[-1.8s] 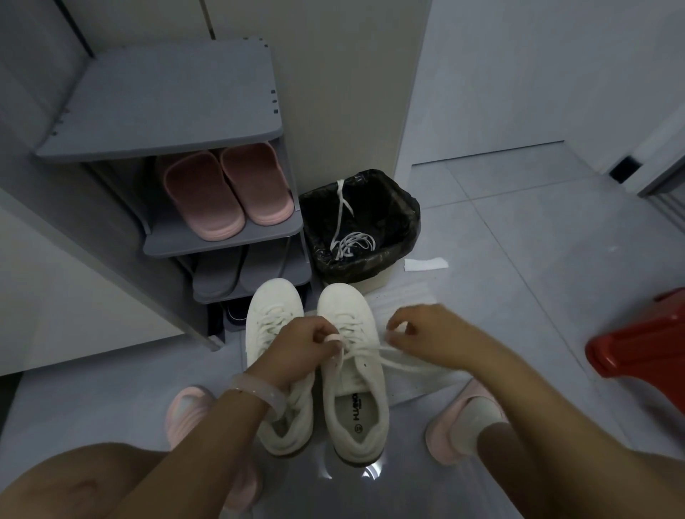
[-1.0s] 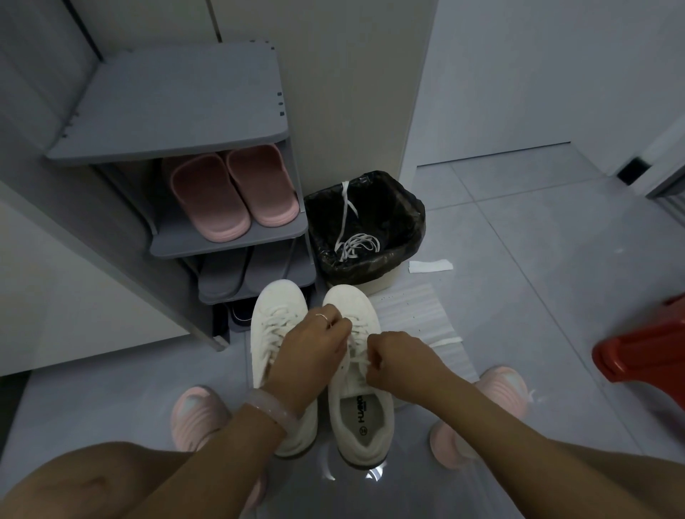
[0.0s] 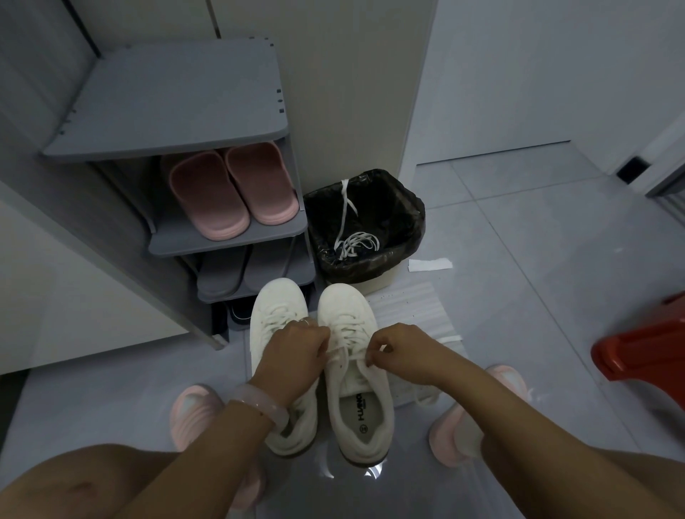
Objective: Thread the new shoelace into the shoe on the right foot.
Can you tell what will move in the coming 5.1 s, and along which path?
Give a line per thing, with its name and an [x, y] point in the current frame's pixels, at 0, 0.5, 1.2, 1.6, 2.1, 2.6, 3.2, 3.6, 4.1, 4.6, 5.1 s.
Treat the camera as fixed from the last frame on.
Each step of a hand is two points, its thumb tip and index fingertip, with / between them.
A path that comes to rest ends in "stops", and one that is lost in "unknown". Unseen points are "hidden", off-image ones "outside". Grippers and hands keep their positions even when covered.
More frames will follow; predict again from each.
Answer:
white shoelace: [351, 345] [364, 351] [368, 350] [368, 348] [364, 348] [365, 348] [369, 345] [367, 336] [375, 346] [383, 375] [360, 367]
left hand: [331, 342]/[324, 344] [336, 360]/[329, 381] [340, 347]/[341, 354] [331, 332]/[331, 328] [335, 352]/[333, 354] [342, 336]/[327, 363] [349, 358]/[333, 361] [347, 348]/[352, 342] [364, 340]/[364, 332] [374, 363]/[366, 371] [354, 359]/[342, 374]
right hand: [365, 351]/[364, 359] [398, 344]/[402, 355] [414, 338]/[424, 347] [398, 345]/[401, 355] [400, 341]/[400, 351] [398, 348]/[399, 357] [415, 316]/[411, 326] [413, 280]/[400, 274] [407, 314]/[392, 291] [407, 302]/[396, 301] [395, 310]/[388, 312]

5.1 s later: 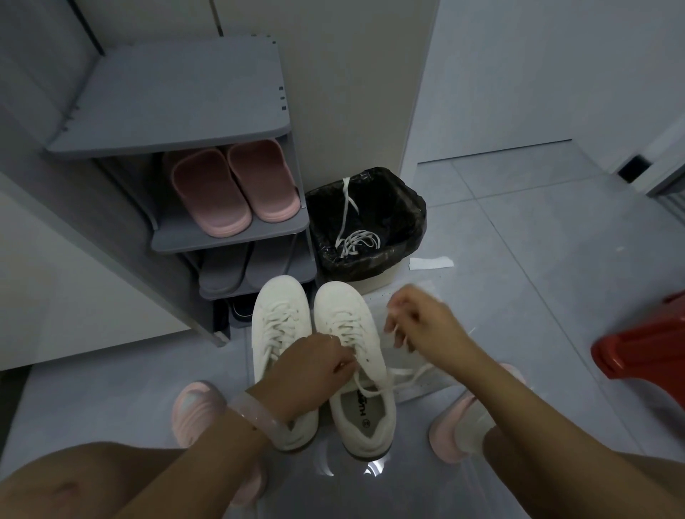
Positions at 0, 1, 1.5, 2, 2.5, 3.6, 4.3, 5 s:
white shoelace: [362, 364] [361, 355] [363, 355] [353, 338] [342, 346] [358, 350] [359, 347] [357, 353]
left hand: [355, 355]/[344, 371] [359, 360]/[368, 358] [365, 359]/[365, 371] [359, 356]/[359, 381] [284, 260]/[284, 268] [354, 366]/[346, 373] [359, 359]/[362, 366] [362, 402]/[364, 406]
right hand: [397, 307]/[390, 309] [380, 351]/[375, 354] [380, 352]/[379, 355] [379, 401]/[380, 379] [358, 352]/[350, 336] [371, 348]/[376, 344] [378, 324]/[370, 318] [367, 380]/[349, 336]

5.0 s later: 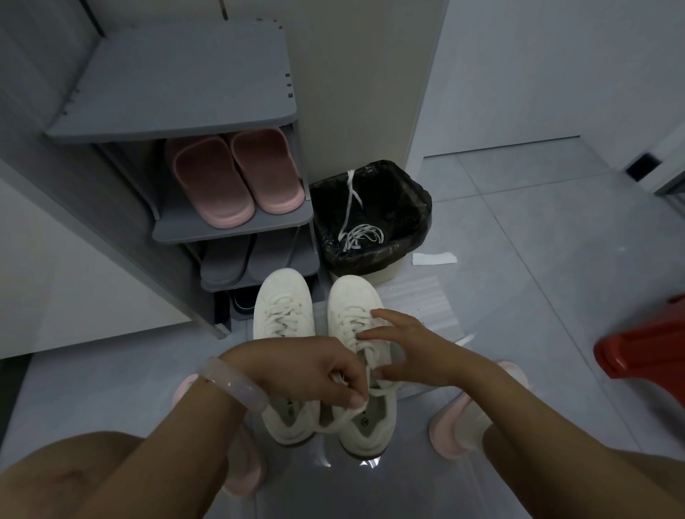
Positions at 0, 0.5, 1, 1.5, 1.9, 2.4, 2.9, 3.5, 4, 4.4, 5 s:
white shoelace: [362, 349] [362, 349] [360, 349] [363, 335] [362, 337] [354, 326] [350, 367] [370, 350] [400, 350] [382, 343] [357, 345]
left hand: [366, 398]/[368, 403] [369, 398]/[376, 406] [352, 349]/[355, 342] [368, 346]/[373, 343] [369, 354]/[368, 363] [374, 366]/[364, 380] [378, 294]/[398, 288] [371, 326]/[356, 340] [385, 286]/[395, 289] [390, 257]/[423, 297] [321, 283]/[336, 297]
right hand: [370, 375]/[352, 331] [369, 375]/[352, 333] [371, 348]/[372, 352] [368, 344]/[364, 341] [373, 341]/[360, 329] [371, 367]/[349, 332] [343, 350]/[330, 333] [442, 307]/[446, 343] [429, 292]/[416, 302] [389, 291]/[388, 316] [373, 334]/[375, 336]

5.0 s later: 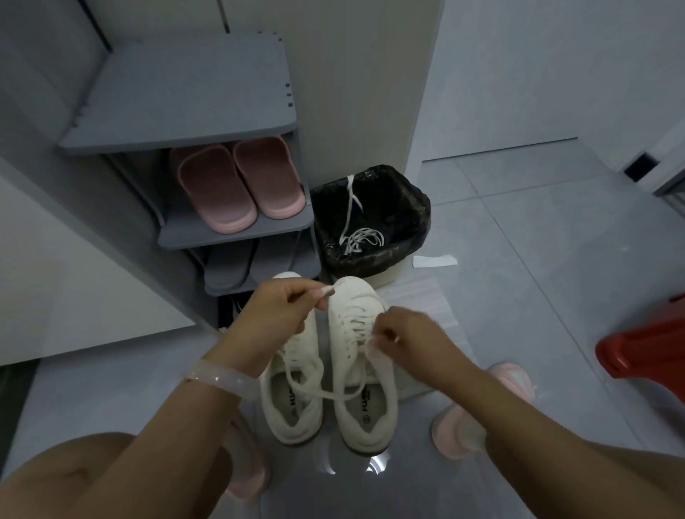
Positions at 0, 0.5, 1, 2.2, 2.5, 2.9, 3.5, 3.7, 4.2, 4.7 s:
white shoelace: [358, 345] [352, 342] [351, 342] [364, 346] [366, 336] [356, 340] [359, 331] [361, 337] [371, 346] [370, 350]
left hand: [322, 285]/[336, 298] [337, 333]/[345, 333] [343, 340]/[344, 350] [342, 355]/[338, 363] [351, 335]/[358, 343] [352, 353]/[365, 339] [357, 341]/[348, 359] [368, 313]/[374, 326] [361, 351]/[364, 345] [350, 345]/[331, 326]
right hand: [373, 335]/[375, 337] [358, 344]/[352, 349] [361, 355]/[341, 348] [424, 264]/[416, 273] [395, 295]/[390, 307] [355, 345]/[353, 347] [367, 326]/[361, 323] [343, 350]/[333, 331] [412, 261]/[393, 297] [416, 281]/[402, 311]

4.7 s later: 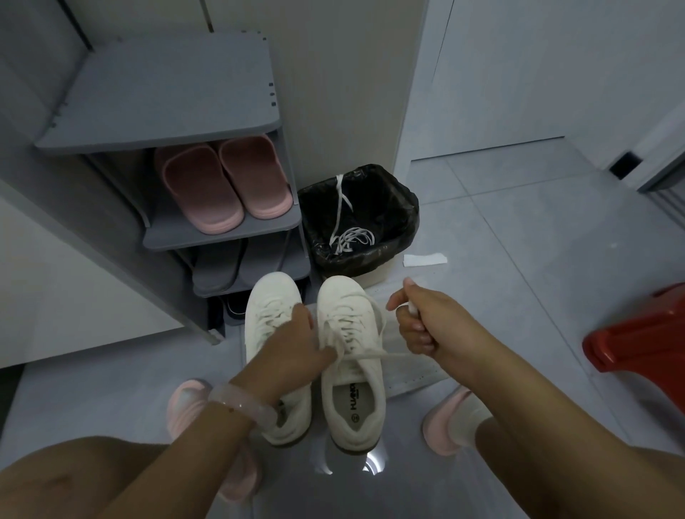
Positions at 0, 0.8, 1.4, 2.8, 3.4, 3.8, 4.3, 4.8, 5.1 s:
white shoelace: [356, 349] [356, 348] [341, 335] [344, 335] [350, 337] [349, 340] [348, 350] stops
left hand: [337, 344]/[318, 326] [348, 353]/[341, 353] [325, 322]/[334, 328] [344, 362]/[327, 366] [353, 346]/[343, 341] [341, 337]/[343, 345] [347, 345]/[335, 356] [343, 342]/[342, 345] [342, 340]/[341, 345]
right hand: [402, 279]/[388, 309] [378, 400]/[384, 396] [350, 343]/[343, 338] [375, 438]/[364, 390] [357, 347]/[359, 339] [356, 341]/[357, 347] [365, 366]/[382, 384] [355, 340]/[359, 331] [354, 338]/[367, 338]

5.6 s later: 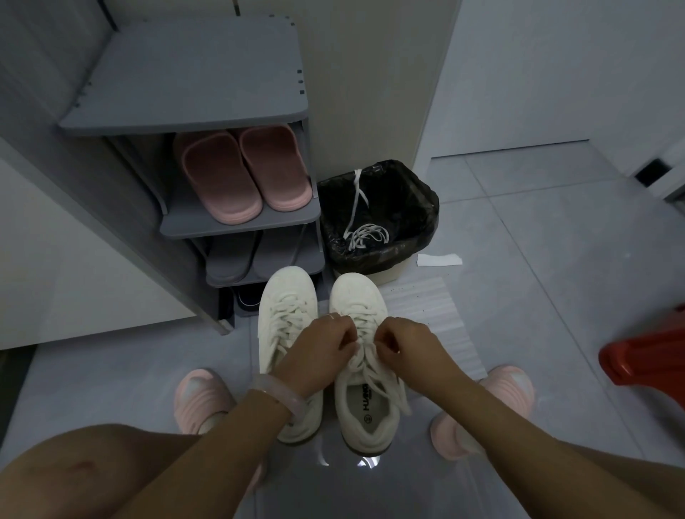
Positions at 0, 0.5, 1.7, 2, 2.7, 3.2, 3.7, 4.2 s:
left hand: [356, 336]/[355, 336] [355, 323]/[348, 326] [361, 340]/[361, 339] [355, 319]/[354, 322] [349, 318]/[347, 318] [350, 319]/[347, 320] [350, 308]/[347, 316] [343, 305]/[343, 304]
right hand: [378, 336]/[378, 340] [379, 324]/[386, 329] [365, 357]/[377, 342] [372, 331]/[382, 333] [374, 324]/[377, 321] [371, 324]/[376, 327] [372, 315]/[378, 319] [373, 312]/[373, 311]

